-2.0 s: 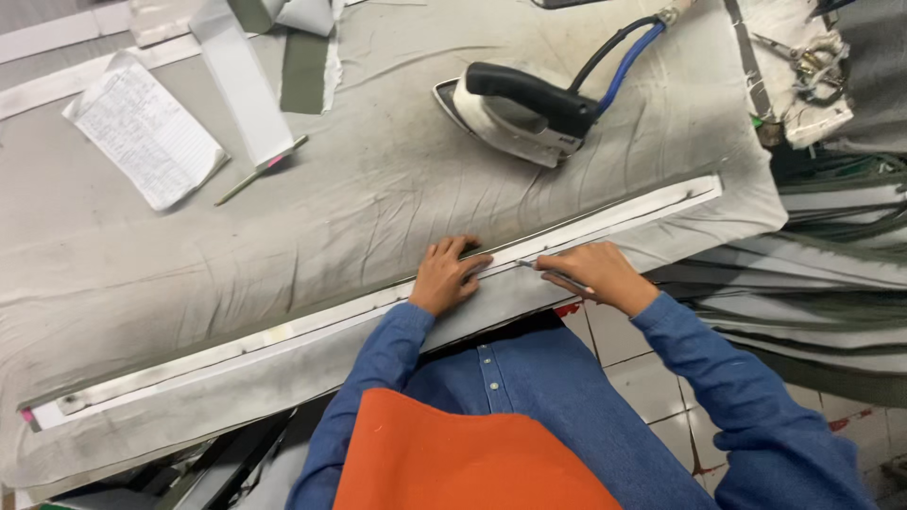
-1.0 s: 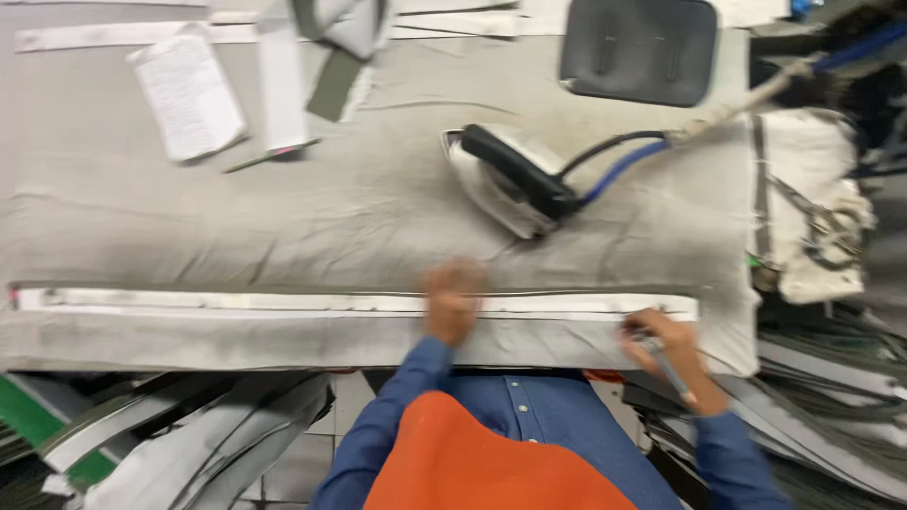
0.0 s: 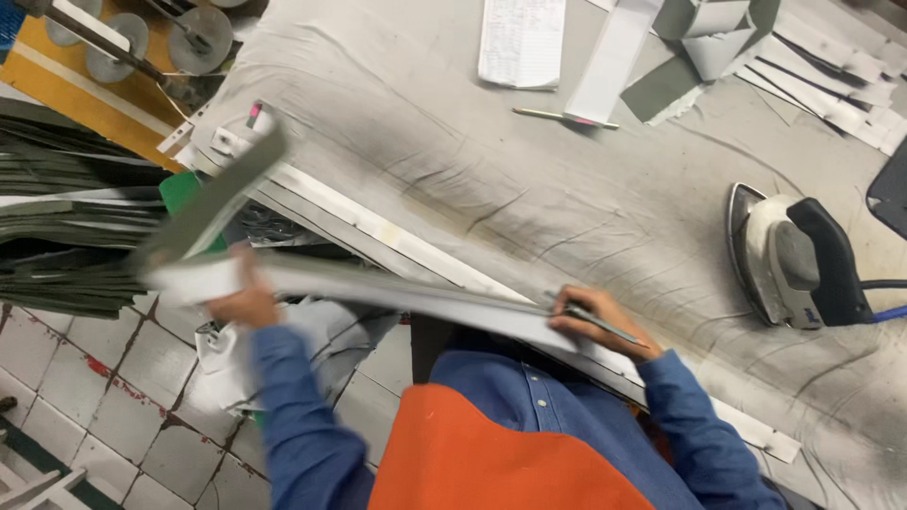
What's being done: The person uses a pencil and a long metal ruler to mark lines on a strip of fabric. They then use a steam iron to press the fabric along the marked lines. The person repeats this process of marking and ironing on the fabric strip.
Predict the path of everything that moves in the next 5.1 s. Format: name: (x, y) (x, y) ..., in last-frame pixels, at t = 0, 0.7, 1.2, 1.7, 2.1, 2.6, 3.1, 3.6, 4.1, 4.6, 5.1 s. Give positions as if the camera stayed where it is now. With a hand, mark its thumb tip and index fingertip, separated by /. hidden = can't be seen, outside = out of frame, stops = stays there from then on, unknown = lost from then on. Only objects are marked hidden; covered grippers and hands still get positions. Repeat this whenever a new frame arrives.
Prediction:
blue striped pencil: (598, 322) (552, 333) (525, 281) (617, 389) (796, 431) (869, 480) (837, 457) (688, 363) (663, 381) (680, 398) (874, 479)
long white notched ruler: (475, 286) (517, 281) (557, 231) (557, 231) (557, 231) (557, 231) (557, 231) (557, 231) (535, 268) (548, 276) (558, 283)
white and olive fabric strip: (319, 279) (250, 264) (250, 264) hidden hidden hidden hidden hidden hidden hidden hidden
white and olive fabric strip: hidden (285, 339) (242, 326) (421, 290) (576, 306) (619, 328) (558, 289) (535, 283) stops
left hand: (250, 252)/(190, 286) (294, 320)/(320, 329) (240, 349)/(230, 366) (330, 204)/(325, 169) (461, 232)/(446, 221) (481, 257)/(488, 233) (293, 156)/(284, 157) (265, 141)/(253, 126) (433, 229)/(461, 213) (491, 272)/(520, 262) (485, 270)/(516, 268)
right hand: (544, 328)/(554, 324) (540, 332)/(531, 312) (513, 278)/(499, 260) (576, 421)/(564, 399) (772, 437)/(794, 423) (854, 461)/(880, 476) (829, 452)/(842, 438) (712, 359)/(714, 342) (664, 365)/(660, 343) (681, 386)/(686, 367) (861, 453)/(864, 467)

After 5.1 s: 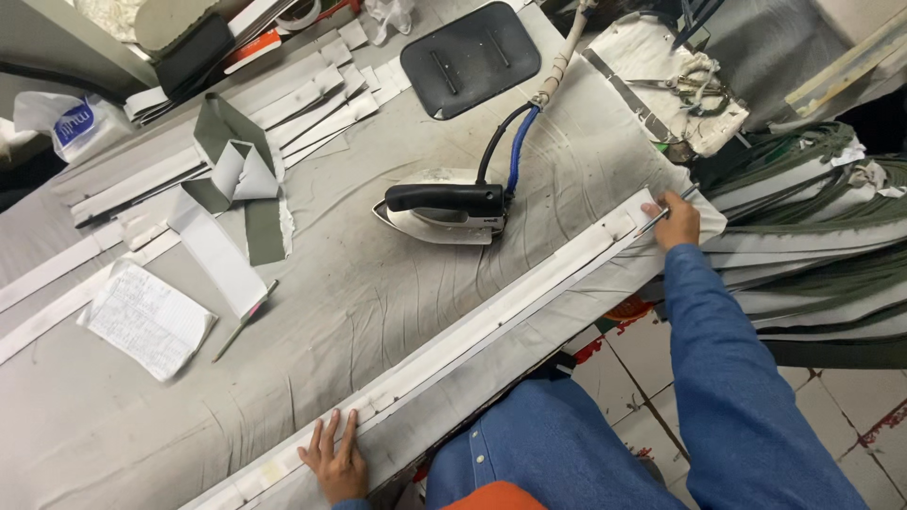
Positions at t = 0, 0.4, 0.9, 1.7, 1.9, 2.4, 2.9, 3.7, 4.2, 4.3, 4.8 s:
blue striped pencil: (666, 210) (605, 269) (619, 262) (615, 256) (548, 303) (377, 424) (379, 420) outside outside outside outside
long white notched ruler: (385, 391) (389, 387) (394, 390) (405, 384) (394, 389) (402, 391) (402, 389) (389, 391) stops
white and olive fabric strip: (393, 401) (391, 391) (391, 391) (391, 391) (391, 391) (403, 381) (403, 380) (379, 387) stops
left hand: (346, 448)/(356, 422) (352, 440)/(359, 419) (371, 432)/(370, 413) (369, 433)/(317, 441) (271, 507)/outside outside outside outside outside outside outside
right hand: (642, 208)/(656, 210) (595, 263)/(588, 250) (612, 255)/(603, 240) (609, 253)/(603, 240) (483, 336)/(469, 326) (370, 431)/(351, 429) (371, 426)/(355, 423) outside outside outside outside

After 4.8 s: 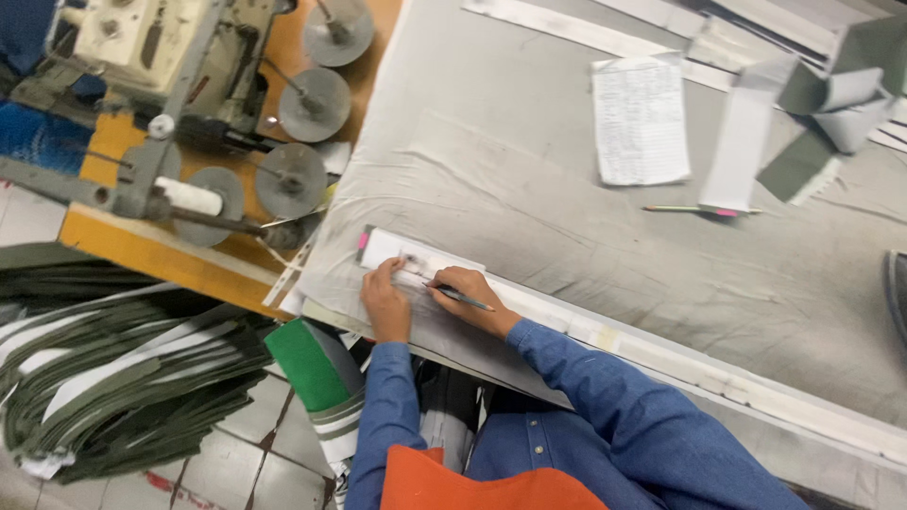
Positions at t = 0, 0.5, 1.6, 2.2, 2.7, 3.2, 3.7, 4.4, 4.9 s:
blue striped pencil: (462, 297) (610, 367) (771, 464) (818, 489) outside outside outside outside outside
left hand: (388, 291)/(398, 263) (545, 332)/(559, 316) (667, 383)/(694, 379) (661, 380)/(692, 379) (798, 440)/(823, 432) (815, 438)/(841, 432) (826, 449)/(844, 437) outside outside
right hand: (435, 294)/(436, 291) (576, 350)/(577, 347) (736, 420)/(734, 421) (788, 447)/(788, 449) (893, 480)/(892, 481) outside outside outside outside

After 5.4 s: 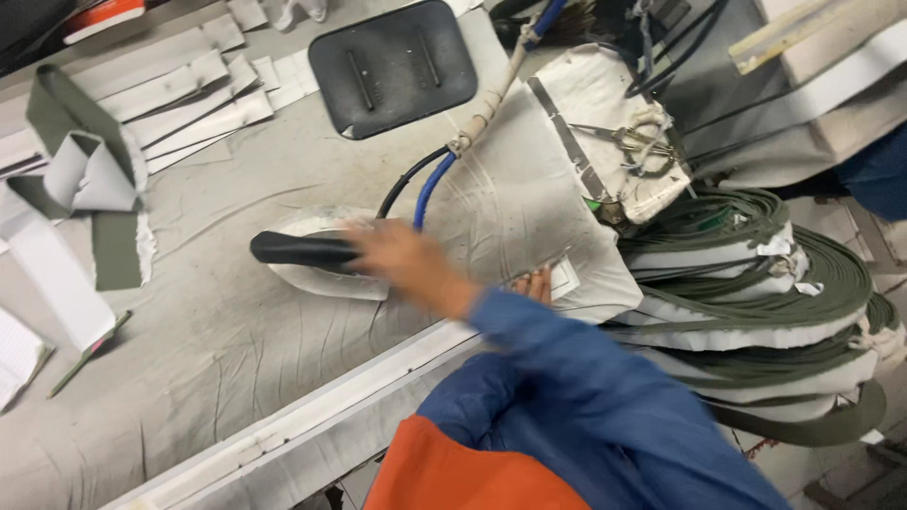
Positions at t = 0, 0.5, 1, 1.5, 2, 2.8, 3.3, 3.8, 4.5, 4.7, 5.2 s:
blue striped pencil: (528, 278) (472, 269) (617, 269) (539, 297) (437, 362) (241, 480) outside outside outside outside outside
steam iron with black handle: (326, 258) (476, 244) (595, 255) (534, 272) (443, 323) (276, 419) outside outside outside outside outside
left hand: (548, 303)/(548, 296) (541, 310)/(546, 308) (520, 301)/(527, 289) (458, 350)/(456, 328) (365, 404)/(367, 383) (219, 491)/(215, 470) outside outside outside outside outside
right hand: (359, 269)/(346, 237) (432, 271)/(448, 242) (577, 288)/(581, 256) (509, 330)/(503, 292) (408, 390)/(415, 354) outside/(227, 470) outside outside outside outside outside

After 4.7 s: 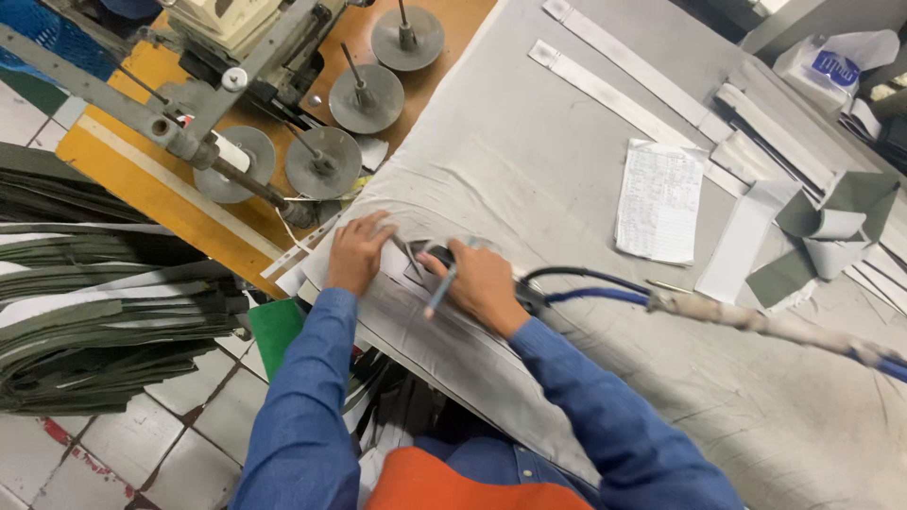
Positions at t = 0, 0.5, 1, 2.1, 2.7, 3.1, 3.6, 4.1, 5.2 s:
blue striped pencil: (446, 280) (417, 251) (651, 376) (453, 335) (652, 476) outside outside outside outside
steam iron with black handle: (469, 273) (447, 250) (644, 354) (840, 422) stops
white and olive fabric strip: (607, 430) (607, 430) (607, 430) (607, 430) (607, 430) (607, 430) (607, 430) (607, 430) (629, 452)
left hand: (379, 242)/(390, 230) (373, 248)/(380, 239) (442, 334)/(460, 325) (414, 284)/(422, 291) (574, 421)/(590, 418) (672, 484)/(695, 484) outside outside (610, 469)/(602, 434)
right hand: (420, 262)/(452, 267) (393, 243)/(425, 241) (623, 351)/(639, 346) (448, 336)/(444, 325) (639, 473)/(635, 459) outside outside outside outside

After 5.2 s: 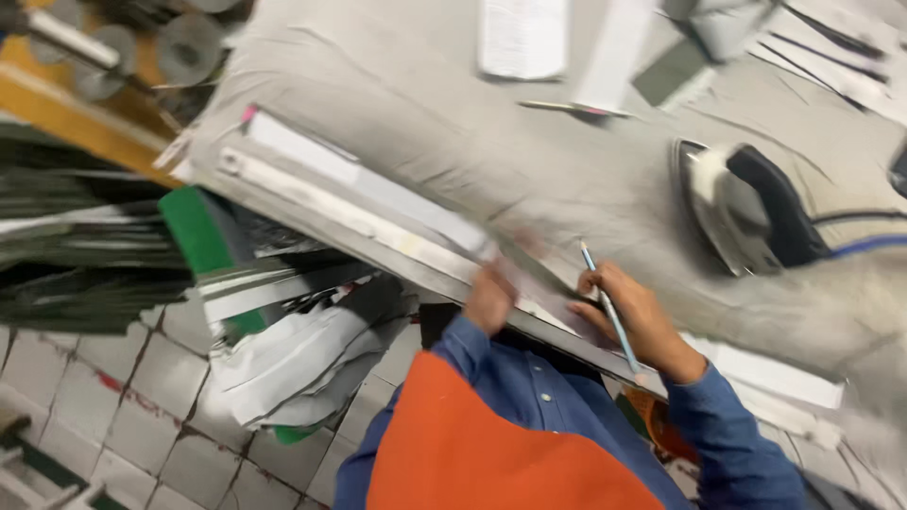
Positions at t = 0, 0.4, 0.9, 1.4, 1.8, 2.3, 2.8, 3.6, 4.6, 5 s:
blue striped pencil: (608, 305) (468, 299) (619, 332) (622, 315) (590, 349) (885, 440) outside (871, 445) (732, 389) (775, 409)
long white notched ruler: (489, 286) (489, 286) (619, 315) (615, 229) (615, 229) (615, 229) (615, 229) (615, 229) (560, 267) (586, 271)
white and olive fabric strip: (517, 265) (265, 286) (278, 278) (278, 278) (278, 278) hidden hidden hidden hidden hidden
white and olive fabric strip: hidden hidden (297, 350) (327, 341) (367, 328) (548, 291) (581, 275) (563, 276) (557, 256) (557, 256)
left hand: (496, 280)/(491, 252) (197, 300)/(160, 325) (330, 343)/(344, 364) unknown
right hand: (577, 309)/(586, 295) (440, 305)/(433, 292) (607, 350)/(601, 323) (598, 293)/(597, 287) (553, 391)/(541, 295) (820, 446)/(818, 430) (883, 434)/(897, 439) (878, 435)/(895, 423) (727, 384)/(734, 356) (770, 395)/(781, 378)

